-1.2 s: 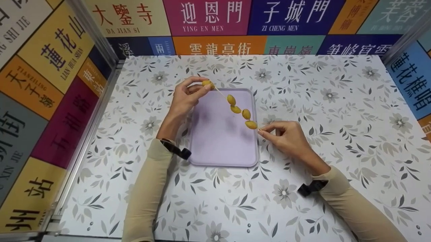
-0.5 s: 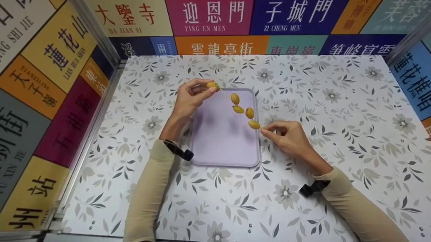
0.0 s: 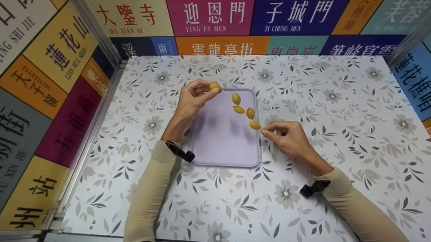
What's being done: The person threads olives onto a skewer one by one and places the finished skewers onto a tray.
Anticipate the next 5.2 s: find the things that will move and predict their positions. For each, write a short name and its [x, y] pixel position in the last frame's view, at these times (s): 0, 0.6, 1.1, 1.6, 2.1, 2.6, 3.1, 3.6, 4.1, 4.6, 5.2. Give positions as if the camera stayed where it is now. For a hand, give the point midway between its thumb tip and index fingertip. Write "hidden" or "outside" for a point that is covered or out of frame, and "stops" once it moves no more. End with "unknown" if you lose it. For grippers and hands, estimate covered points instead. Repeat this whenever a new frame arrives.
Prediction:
wooden skewer with olives: [244, 110] [245, 111] [245, 110] [245, 111] [244, 111] [242, 112] [239, 112] [235, 113] [222, 115] [227, 114] [225, 117]
yellow-green olive: [215, 87] [219, 89] [222, 90] [224, 92] [226, 94] [225, 94] [225, 93] [224, 93] [212, 100] [221, 101] [221, 102]
left hand: [221, 85] [224, 87] [228, 89] [230, 91] [231, 92] [231, 92] [231, 89] [226, 87] [201, 97] stops
right hand: [266, 129] [266, 130] [266, 130] [265, 131] [265, 131] [262, 134] [258, 138] [250, 143] [239, 139] [237, 132] [230, 143]

